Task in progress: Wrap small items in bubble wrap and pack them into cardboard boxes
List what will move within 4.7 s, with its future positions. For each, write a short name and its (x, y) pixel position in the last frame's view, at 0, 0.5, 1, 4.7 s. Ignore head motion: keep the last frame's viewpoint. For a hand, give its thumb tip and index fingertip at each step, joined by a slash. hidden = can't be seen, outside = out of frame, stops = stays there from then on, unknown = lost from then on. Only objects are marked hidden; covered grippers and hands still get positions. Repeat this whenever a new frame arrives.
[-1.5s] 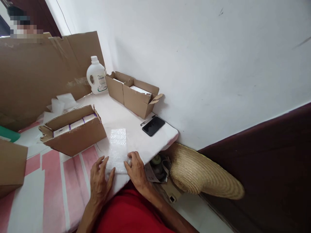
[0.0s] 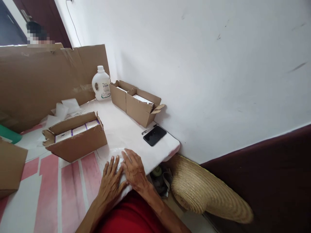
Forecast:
bubble wrap sheet: (120, 159) (121, 160) (85, 135) hidden
left hand: (126, 179)/(125, 164) (119, 171)/(123, 164) unknown
right hand: (124, 163)/(121, 153) (122, 154)/(122, 151) (97, 139)/(98, 140) (44, 158)/(46, 154)

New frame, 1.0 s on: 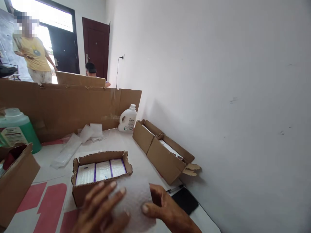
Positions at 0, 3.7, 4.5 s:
right hand: (142, 209)/(136, 203) (63, 197)/(66, 188) (139, 136)/(141, 132)

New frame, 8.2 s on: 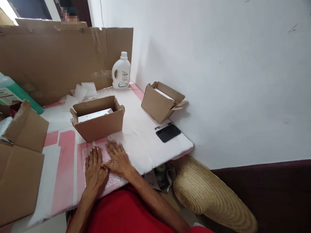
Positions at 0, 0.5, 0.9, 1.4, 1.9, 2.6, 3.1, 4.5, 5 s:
bubble wrap sheet: (104, 162) (105, 165) (107, 181) (105, 181) (102, 168) (101, 166) (100, 168) (122, 151) (125, 161)
left hand: (105, 163)/(99, 150) (103, 181)/(95, 161) (82, 205)/(94, 188) (80, 197)/(86, 189) (83, 181)/(82, 186) (102, 184)/(104, 171) (105, 185)/(108, 171) (121, 174)/(124, 173) (115, 179)/(121, 174)
right hand: (102, 164)/(104, 146) (122, 169)/(122, 145) (134, 182)/(126, 169) (133, 172)/(129, 173) (127, 162)/(128, 168) (126, 158)/(127, 163) (115, 177)/(116, 157) (126, 173)/(124, 172) (133, 181)/(129, 179)

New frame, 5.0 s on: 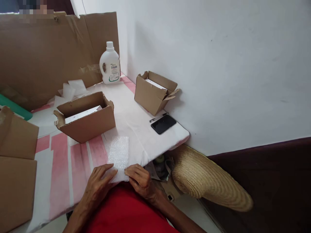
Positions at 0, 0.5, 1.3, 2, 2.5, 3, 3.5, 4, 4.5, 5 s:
bubble wrap sheet: (119, 159) (118, 172) (120, 168) (120, 158) (119, 156) (119, 156) (120, 154) (121, 155) (122, 148) (77, 100)
left hand: (111, 178)/(115, 172) (106, 191)/(116, 184) (108, 185)/(116, 180) (110, 171)/(111, 167) (110, 165)/(108, 154) (114, 172)/(118, 164) (113, 152)/(114, 145) (125, 164)/(125, 149) (115, 159)/(121, 151) (70, 107)/(76, 101)
right hand: (129, 178)/(123, 176) (124, 145)/(128, 147) (127, 144)/(126, 143) (127, 175)/(126, 177) (126, 166)/(128, 173) (122, 177)/(123, 164) (128, 155)/(126, 149) (126, 154)/(124, 142) (127, 152)/(122, 150) (85, 101)/(83, 107)

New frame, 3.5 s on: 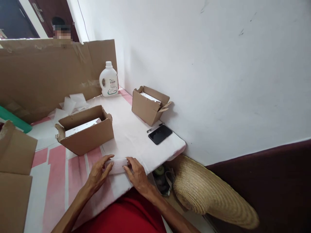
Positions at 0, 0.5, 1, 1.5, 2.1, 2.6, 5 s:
cardboard box with white cartons: (86, 131) (86, 131) (86, 131) (86, 131) (86, 131) (95, 132) (28, 146)
bubble wrap sheet: (118, 166) (119, 168) (119, 160) (81, 115) (85, 126) (92, 125) (19, 137)
left hand: (111, 164)/(113, 156) (124, 177)/(123, 160) (114, 171)/(119, 163) (73, 121)/(79, 115) (78, 125)/(83, 128) (80, 146)/(74, 138) unknown
right hand: (126, 167)/(124, 161) (125, 166)/(122, 153) (125, 164)/(121, 162) (86, 115)/(84, 120) (84, 119)/(87, 123) (115, 126)/(114, 123) (82, 100)/(82, 100)

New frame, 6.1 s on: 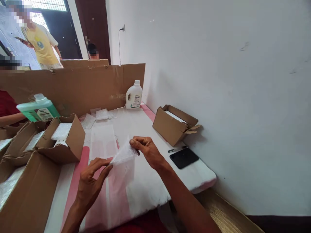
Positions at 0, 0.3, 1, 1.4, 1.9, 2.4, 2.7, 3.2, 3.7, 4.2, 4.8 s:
cardboard box with torn flaps: (174, 125) (174, 125) (174, 125) (174, 125) (174, 125) (174, 125) (174, 125) (164, 126) (113, 132) stops
long bubble wrap sheet: (123, 165) (133, 193) (128, 183) (113, 176) (117, 177) (114, 180) (115, 182) (115, 182) (115, 182) (116, 193) (115, 206)
left hand: (111, 166)/(111, 164) (102, 167)/(99, 174) (87, 166)/(89, 162) (81, 207)/(90, 197) (107, 192)/(111, 178) (109, 181)/(101, 167) (103, 190)/(100, 174) (106, 188)/(98, 174) (107, 188)/(98, 173) outside/(95, 198) outside/(78, 215)
right hand: (129, 141)/(137, 152) (129, 152)/(139, 159) (122, 164)/(126, 174) (120, 153)/(127, 157) (109, 155)/(111, 151) (129, 167)/(134, 153) (150, 142)/(152, 130) (158, 123)/(160, 121) (116, 135)/(115, 133) (148, 213)/(139, 178) (157, 203)/(148, 194)

